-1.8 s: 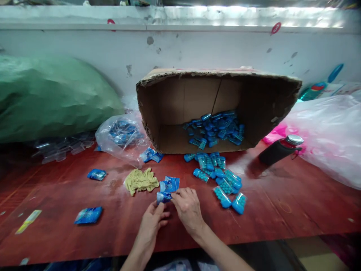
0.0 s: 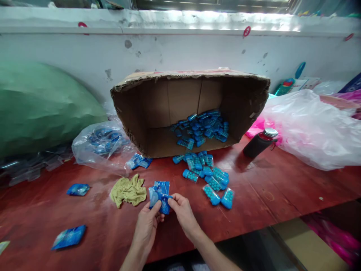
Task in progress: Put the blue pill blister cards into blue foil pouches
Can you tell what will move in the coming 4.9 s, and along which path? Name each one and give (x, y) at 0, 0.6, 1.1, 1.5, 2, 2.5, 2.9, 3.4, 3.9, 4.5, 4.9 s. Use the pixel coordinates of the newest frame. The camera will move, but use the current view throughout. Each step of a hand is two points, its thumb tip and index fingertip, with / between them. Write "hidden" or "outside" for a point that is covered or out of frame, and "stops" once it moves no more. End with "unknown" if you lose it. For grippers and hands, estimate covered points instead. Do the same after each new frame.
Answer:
blue foil pouch: (159, 202) (159, 208) (167, 204) (165, 200) (159, 211) (159, 207) (158, 206) (158, 211) (156, 207) (164, 209) (165, 210)
blue pill blister card: (212, 195) (212, 195) (212, 195) (212, 195) (208, 193) (176, 208) (173, 209) (172, 216) (166, 214) (169, 214) (170, 215)
left hand: (162, 202)/(161, 202) (162, 203)/(162, 207) (136, 185)/(135, 185) (161, 200)/(159, 196) (158, 204)/(158, 209) (156, 203)/(159, 209) (154, 203)/(156, 209) (155, 203)/(156, 208) (158, 203)/(159, 203) (164, 208)/(167, 206) (165, 210)/(167, 207)
right hand: (169, 198)/(169, 205) (165, 202)/(166, 212) (171, 198)/(173, 206) (169, 200)/(170, 206) (206, 197)/(205, 189) (179, 213)/(173, 201) (177, 215)/(169, 205) (171, 220)/(166, 211) (170, 216)/(165, 207) (171, 221)/(168, 196) (170, 219)/(167, 199)

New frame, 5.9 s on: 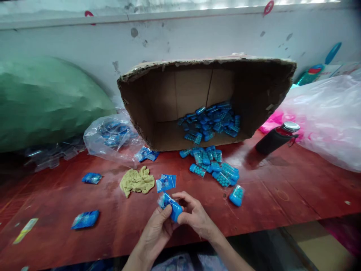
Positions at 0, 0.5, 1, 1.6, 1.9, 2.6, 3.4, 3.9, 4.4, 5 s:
blue foil pouch: (170, 206) (170, 207) (170, 206) (101, 202) stops
blue foil pouch: hidden hidden hidden hidden (165, 182) (167, 194) (171, 197) (170, 199) (169, 203) (168, 204)
blue pill blister card: (237, 195) (237, 195) (237, 195) (237, 195) (237, 195) (237, 195) (239, 193) (199, 196) (182, 206) (174, 208)
left hand: (172, 205)/(174, 200) (172, 205)/(175, 201) (174, 205)/(177, 202) (123, 202)/(133, 196) (152, 197)/(152, 194) (169, 194)/(168, 195) (169, 196)/(168, 200) (166, 198)/(168, 203) stops
right hand: (175, 219)/(172, 197) (178, 215)/(173, 201) (178, 214)/(174, 198) (171, 193)/(168, 186) (170, 182)/(170, 184) (170, 192)/(170, 198) (231, 189)/(237, 184) (200, 196)/(200, 185) (183, 210)/(179, 200) (175, 214)/(171, 202)

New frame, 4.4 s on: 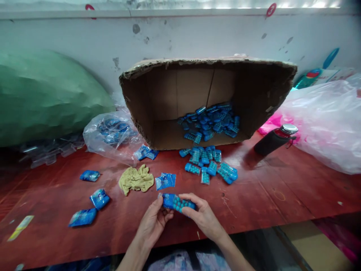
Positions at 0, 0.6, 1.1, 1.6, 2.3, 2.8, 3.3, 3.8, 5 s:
blue pill blister card: (183, 204) (176, 206) (176, 210) (177, 209) (176, 210) (176, 211) (174, 203) (172, 207) (173, 213)
left hand: (165, 197)/(167, 200) (166, 198)/(167, 199) (169, 201)/(174, 195) (173, 200)/(176, 197) (173, 202)/(174, 200) (171, 203)/(175, 199) (169, 200)/(172, 199) (161, 195)/(164, 197) (170, 200)/(174, 201)
right hand: (183, 208)/(178, 199) (174, 212)/(170, 201) (176, 222)/(172, 188) (177, 220)/(172, 191) (177, 221)/(171, 196) (175, 223)/(170, 197) (176, 208)/(172, 195) (171, 209)/(173, 196) (171, 217)/(168, 199)

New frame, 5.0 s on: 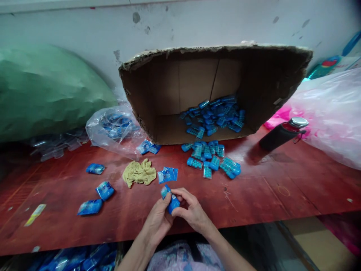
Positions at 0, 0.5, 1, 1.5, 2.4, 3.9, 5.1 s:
blue foil pouch: (170, 200) (170, 196) (113, 187) (108, 170) (110, 172) (100, 182) (100, 182)
blue foil pouch: hidden hidden hidden hidden (165, 175) (165, 182) (166, 186)
blue foil pouch: (95, 169) (95, 169) (95, 169) (95, 169) (87, 171) stops
left hand: (172, 193)/(175, 194) (172, 196)/(175, 194) (102, 191)/(117, 187) (141, 174)/(134, 168) (113, 170)/(112, 169) (165, 182)/(164, 180) (168, 182)/(167, 188)
right hand: (172, 209)/(170, 192) (176, 204)/(172, 187) (160, 190)/(157, 176) (149, 179)/(144, 177) (171, 174)/(166, 175) (172, 177)/(172, 172) (174, 180)/(176, 192)

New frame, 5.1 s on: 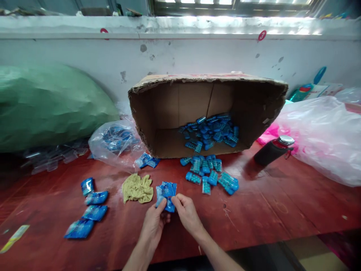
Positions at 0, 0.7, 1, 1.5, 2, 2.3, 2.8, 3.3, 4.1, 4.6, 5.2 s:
blue foil pouch: (166, 202) (163, 203) (163, 204) (160, 204) (161, 202) (160, 203) (160, 200) (158, 202) (166, 208) (160, 206) (164, 203)
blue pill blister card: (206, 186) (183, 190) (179, 195) (180, 198) (178, 200) (177, 204) (175, 206) (175, 208) (179, 234) (177, 222) (176, 215)
left hand: (167, 198)/(167, 204) (162, 199)/(163, 205) (163, 198)/(164, 205) (162, 200)/(162, 204) (161, 201)/(163, 205) (161, 200)/(160, 202) (165, 198)/(164, 200) (169, 201)/(171, 201) (179, 218)/(178, 212) (173, 210)/(171, 207) (172, 207)/(175, 207)
right hand: (174, 195)/(176, 209) (187, 184)/(184, 180) (183, 192)/(183, 181) (184, 199)/(184, 187) (182, 206)/(186, 196) (181, 210)/(183, 199) (178, 217)/(180, 208) (176, 216)/(181, 212) (175, 202)/(176, 208) (186, 195)/(183, 195) (178, 210)/(178, 213)

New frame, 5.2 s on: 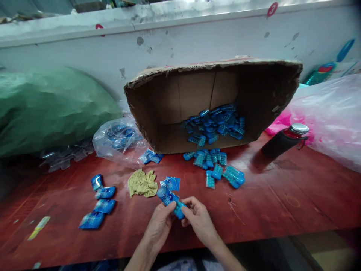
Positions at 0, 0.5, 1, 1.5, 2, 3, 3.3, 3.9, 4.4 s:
blue foil pouch: (167, 197) (170, 204) (173, 201) (172, 203) (172, 204) (174, 203) (136, 198) (109, 180) (109, 180)
left hand: (175, 201)/(178, 201) (175, 201)/(178, 198) (174, 201)/(177, 196) (173, 199)/(176, 196) (173, 203)/(174, 196) (179, 206)/(180, 197) (132, 203)/(139, 198) (152, 187)/(147, 180) (166, 193)/(166, 191)
right hand: (180, 204)/(181, 207) (181, 207)/(180, 201) (182, 206)/(183, 201) (183, 209)/(182, 199) (182, 211)/(183, 193) (183, 205)/(179, 193) (176, 205)/(172, 198) (161, 189)/(157, 186) (174, 191)/(172, 194)

